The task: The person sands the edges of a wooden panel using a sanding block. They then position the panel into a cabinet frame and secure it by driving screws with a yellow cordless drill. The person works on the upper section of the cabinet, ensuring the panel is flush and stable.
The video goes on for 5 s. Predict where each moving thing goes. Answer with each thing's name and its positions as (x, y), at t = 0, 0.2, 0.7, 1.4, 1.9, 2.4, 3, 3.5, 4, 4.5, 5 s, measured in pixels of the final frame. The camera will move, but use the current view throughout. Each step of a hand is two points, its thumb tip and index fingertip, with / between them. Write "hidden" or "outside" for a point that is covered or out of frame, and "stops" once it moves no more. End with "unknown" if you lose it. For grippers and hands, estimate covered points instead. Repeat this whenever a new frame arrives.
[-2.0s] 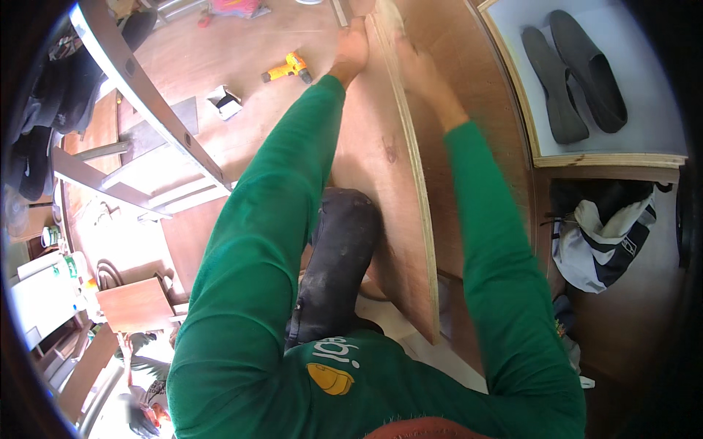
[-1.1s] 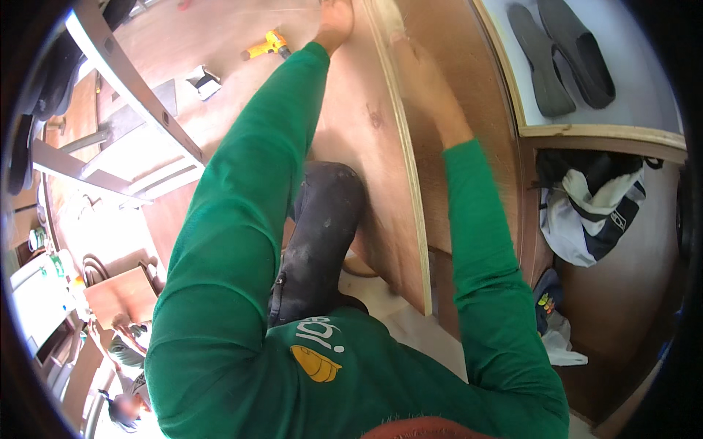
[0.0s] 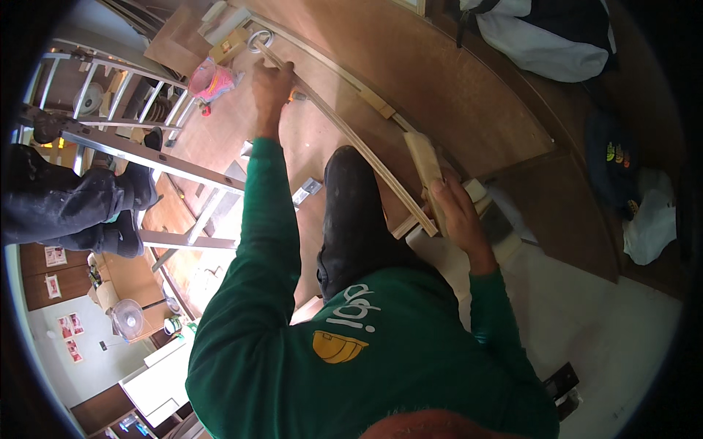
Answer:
plywood panel: (354, 137) (352, 134) (343, 149) (341, 150) (345, 148) (364, 152) (367, 163) (359, 126) (373, 123) (380, 132) (386, 145)
wooden sanding block: (426, 170) (387, 160) (273, 66) (268, 66) (323, 118) (337, 123) (455, 248) (390, 156) (254, 48) (285, 72) (331, 111)
left hand: (290, 64)/(263, 63) (261, 47)/(258, 47) (245, 62)/(262, 52) (247, 55)/(253, 48) (248, 59)/(254, 55) (253, 54)/(257, 50) (295, 80)/(279, 68) (246, 56)/(254, 52) (280, 45)/(277, 42) (281, 50)/(280, 46) (282, 50)/(283, 45)
right hand: (439, 182)/(426, 176) (402, 179)/(404, 155) (279, 76)/(281, 62) (275, 75)/(274, 67) (330, 130)/(329, 119) (342, 136)/(342, 123) (464, 259)/(459, 238) (396, 178)/(402, 142) (250, 55)/(261, 35) (262, 59)/(277, 39) (336, 132)/(349, 104)

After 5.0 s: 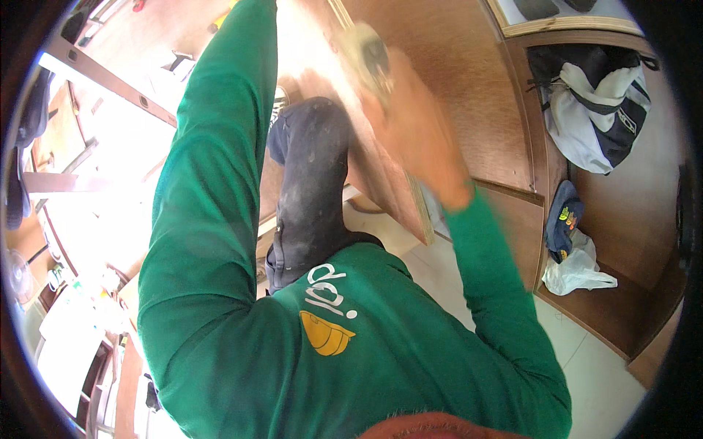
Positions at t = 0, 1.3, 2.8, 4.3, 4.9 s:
plywood panel: (346, 104) (357, 120) (381, 143) (153, 173) (380, 94)
wooden sanding block: (368, 60) hidden (448, 240) (174, 161) (206, 189)
left hand: outside outside outside (189, 155)/(187, 155) (218, 187)/(209, 189)
right hand: (367, 91)/(391, 64) (329, 1)/outside (440, 264)/(462, 236) (367, 135)/(370, 77) (449, 126)/(464, 118)

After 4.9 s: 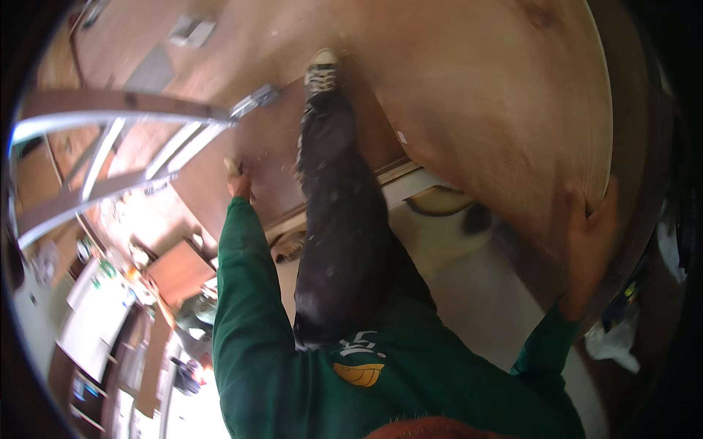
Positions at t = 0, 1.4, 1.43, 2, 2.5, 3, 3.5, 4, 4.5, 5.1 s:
plywood panel: (494, 110) (539, 397) stops
left hand: (248, 167)/(238, 168) (548, 233)/(547, 194) (554, 234)/(552, 198) (612, 229)/(613, 220) (623, 237)/(627, 231) (616, 242)/(617, 238) (611, 231)/(616, 227) (616, 246)/(616, 230) stops
right hand: (572, 181)/(585, 165) (592, 254)/(592, 230) (595, 254)/(595, 230) (608, 232)/(611, 220) (607, 228)/(606, 224) (602, 217)/(603, 212) (575, 234)/(574, 229) (576, 231)/(576, 225) (584, 233)/(584, 226) (597, 229)/(596, 220)

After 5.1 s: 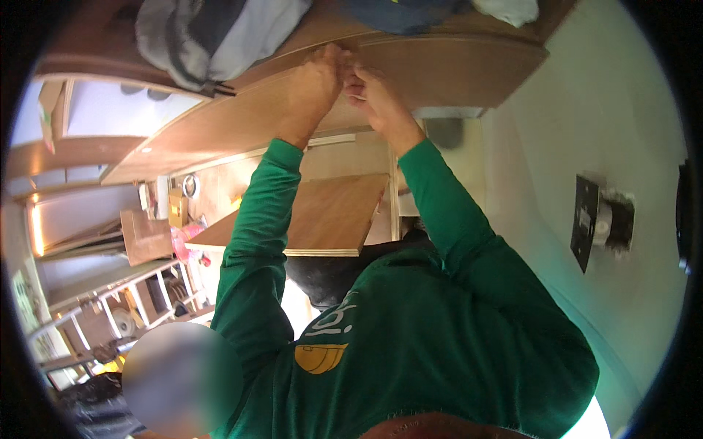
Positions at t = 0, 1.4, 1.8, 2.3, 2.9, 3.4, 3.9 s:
plywood panel: (313, 216) (264, 159) (296, 123) (307, 110) (288, 159) stops
yellow cordless drill: (240, 205) (240, 205) (240, 205) (246, 208) (204, 204) (446, 141) (410, 52)
left hand: (346, 60)/(337, 60) (228, 208)/(223, 210) (254, 218)/(238, 223) (260, 211)/(262, 214) (236, 255)/(249, 227) (387, 176)/(388, 163) (364, 55)/(357, 48)
right hand: (359, 67)/(349, 72) (325, 106)/(332, 91) (345, 79)/(357, 58) (362, 70)/(371, 57) (280, 193)/(287, 173) (417, 169)/(420, 148) (375, 93)/(388, 81)

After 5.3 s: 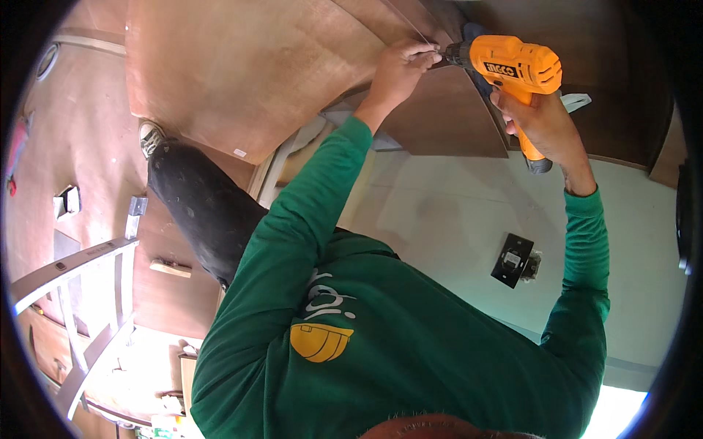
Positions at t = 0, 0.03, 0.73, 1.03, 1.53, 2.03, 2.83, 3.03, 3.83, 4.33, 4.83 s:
plywood panel: (242, 66) (242, 66) (242, 66) (242, 66) (242, 66) (242, 66) (242, 66) (242, 66) (258, 63) (183, 172) (206, 129)
yellow cordless drill: (514, 77) (514, 77) (504, 71) (492, 64) (500, 62) (499, 72) (261, 177) (223, 187) (204, 197) (206, 199) (208, 201)
left hand: (438, 58)/(436, 49) (438, 57)/(435, 48) (441, 60)/(438, 52) (438, 55)/(435, 50) (440, 55)/(436, 49) (433, 58)/(430, 51) (130, 150)/(129, 150) (130, 181)/(124, 182) unknown
right hand: (496, 94)/(494, 82) (496, 94)/(494, 82) (491, 95)/(489, 76) (490, 88)/(488, 69) (493, 89)/(489, 73) (489, 100)/(484, 76) (254, 196)/(257, 190) (228, 202)/(232, 191) (220, 201)/(228, 188) (286, 168)/(282, 160) (325, 128)/(312, 123)

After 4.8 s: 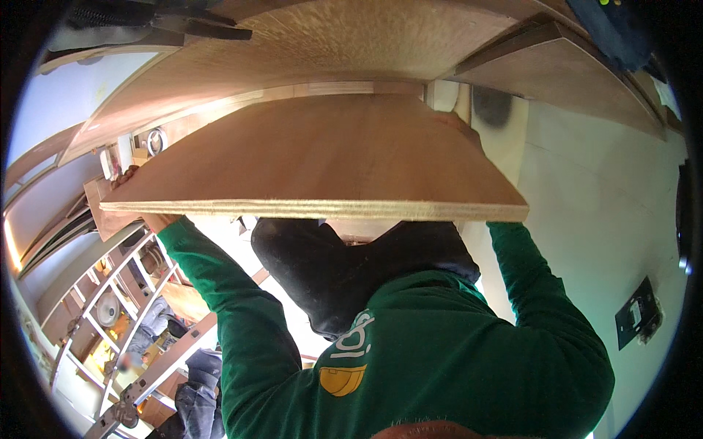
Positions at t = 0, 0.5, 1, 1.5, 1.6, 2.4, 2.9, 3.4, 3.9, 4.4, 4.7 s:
plywood panel: (330, 159) (322, 79) (309, 62) (311, 50) (301, 48) (272, 47) (311, 37) (294, 27) (316, 31) (311, 47) (335, 55)
left hand: (115, 191)/(120, 177) (100, 144)/(110, 111) (131, 121)/(143, 94) (188, 100)/(192, 89) (197, 97)/(201, 88) (212, 90)/(216, 79) (219, 89)/(222, 80) (273, 82)/(298, 67) (314, 66)/(345, 59) (316, 72)/(343, 62) (324, 72)/(348, 66)
right hand: (445, 126)/(430, 120) (427, 92)/(426, 88) (431, 83)/(441, 78) (450, 76)/(459, 78) (451, 71)/(464, 72) (472, 60)/(476, 59) (391, 95)/(411, 77) (404, 89)/(405, 73) (411, 86)/(410, 80) (433, 71)/(423, 62) (444, 75)/(433, 63)

